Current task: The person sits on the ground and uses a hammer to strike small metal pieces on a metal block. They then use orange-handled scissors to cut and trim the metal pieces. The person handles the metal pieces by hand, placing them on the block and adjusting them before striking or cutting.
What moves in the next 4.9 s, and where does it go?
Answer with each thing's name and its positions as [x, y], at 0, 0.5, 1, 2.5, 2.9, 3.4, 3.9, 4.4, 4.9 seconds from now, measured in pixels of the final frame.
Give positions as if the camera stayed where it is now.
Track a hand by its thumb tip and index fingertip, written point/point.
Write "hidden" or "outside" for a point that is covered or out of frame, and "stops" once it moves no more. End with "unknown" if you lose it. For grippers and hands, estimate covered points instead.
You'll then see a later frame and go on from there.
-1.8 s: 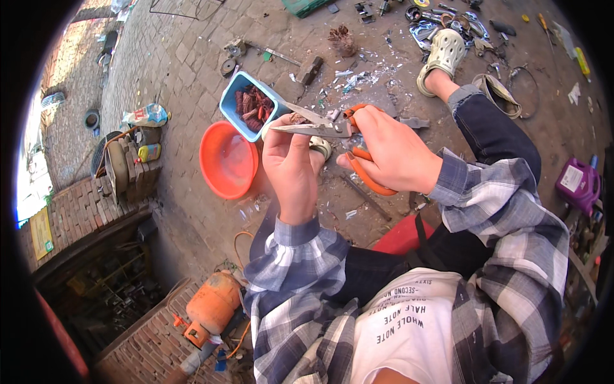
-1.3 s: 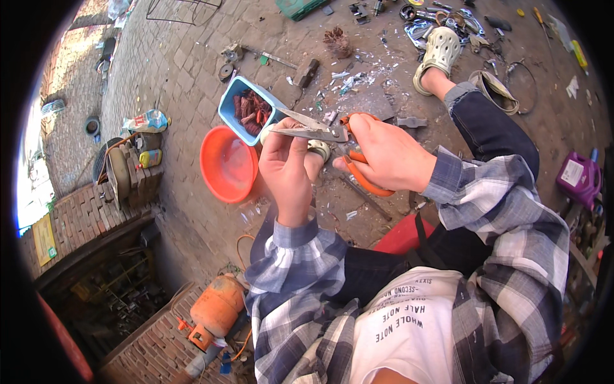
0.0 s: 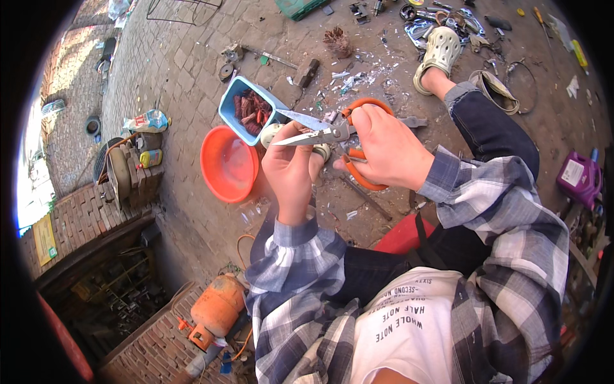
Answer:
orange-handled scissors: [336, 133] [338, 133] [359, 100] [370, 80] [364, 71] [343, 80] [339, 87] [364, 76] [339, 128]
small metal piece with copper wire: hidden hidden [327, 131] [330, 128] [333, 127] [320, 125] [331, 136] [336, 130] [309, 139]
left hand: [309, 136]/[302, 119] [309, 133]/[307, 120] [323, 137]/[318, 126] [333, 139]/[325, 120] [334, 136]/[329, 118] [319, 137]/[316, 123] [324, 146]/[327, 130] [327, 141]/[334, 129] [298, 137]/[297, 125]
right hand: [343, 161]/[359, 122] [342, 159]/[360, 129] [340, 129]/[350, 142] [339, 134]/[346, 123] [340, 131]/[347, 119] [328, 123]/[339, 109] [334, 125]/[344, 112] [342, 124]/[350, 109] [341, 156]/[346, 117]

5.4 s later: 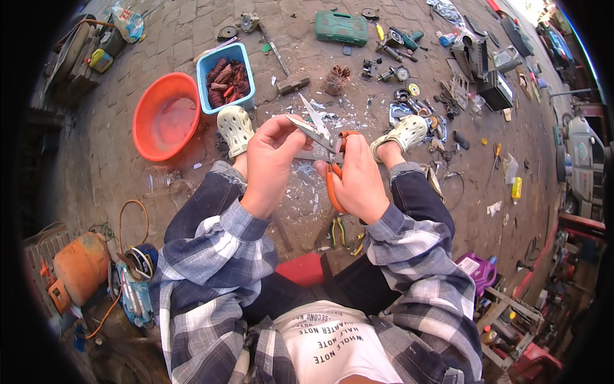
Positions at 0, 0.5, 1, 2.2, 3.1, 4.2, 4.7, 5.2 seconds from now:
orange-handled scissors: [333, 150] [334, 146] [333, 148] [342, 146] [339, 157] [356, 148] [342, 147] [339, 146]
small metal piece with copper wire: [311, 140] [309, 134] [306, 127] [311, 123] hidden [312, 142] hidden hidden
right hand: [318, 167]/[342, 146] [320, 163]/[343, 143] [317, 166]/[339, 147] [323, 163]/[340, 148] [333, 184]/[353, 154] [336, 164]/[354, 147] [329, 165]/[361, 141] [328, 164]/[357, 142]

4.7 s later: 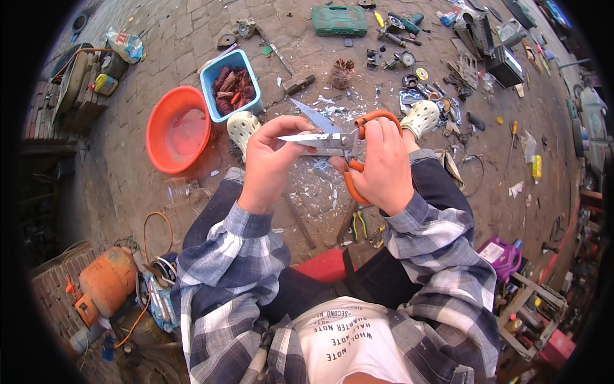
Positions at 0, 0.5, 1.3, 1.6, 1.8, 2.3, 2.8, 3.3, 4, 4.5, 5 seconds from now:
orange-handled scissors: [346, 142] [344, 141] [348, 143] [343, 146] [364, 134] [379, 115] [383, 111] [383, 114] [383, 115] [386, 110] [339, 133]
small metal piece with copper wire: hidden hidden [319, 138] [317, 140] [322, 135] [337, 144] [339, 147] [334, 150] [332, 152] [335, 148] [315, 134]
left hand: [307, 137]/[308, 128] [304, 134]/[306, 125] [309, 137]/[316, 129] [308, 135]/[312, 127] [316, 142]/[315, 132] [327, 153]/[332, 142] [332, 152]/[335, 145] [326, 146]/[334, 144] [323, 145]/[332, 144] [327, 147]/[333, 138] [303, 128]/[304, 117]
right hand: [336, 161]/[365, 133] [335, 160]/[362, 135] [329, 164]/[353, 146] [334, 161]/[353, 139] [338, 148]/[344, 148] [347, 138]/[349, 137] [350, 141]/[351, 136] [345, 144]/[351, 137] [346, 140]/[355, 133] [347, 134]/[353, 133] [326, 159]/[354, 127]

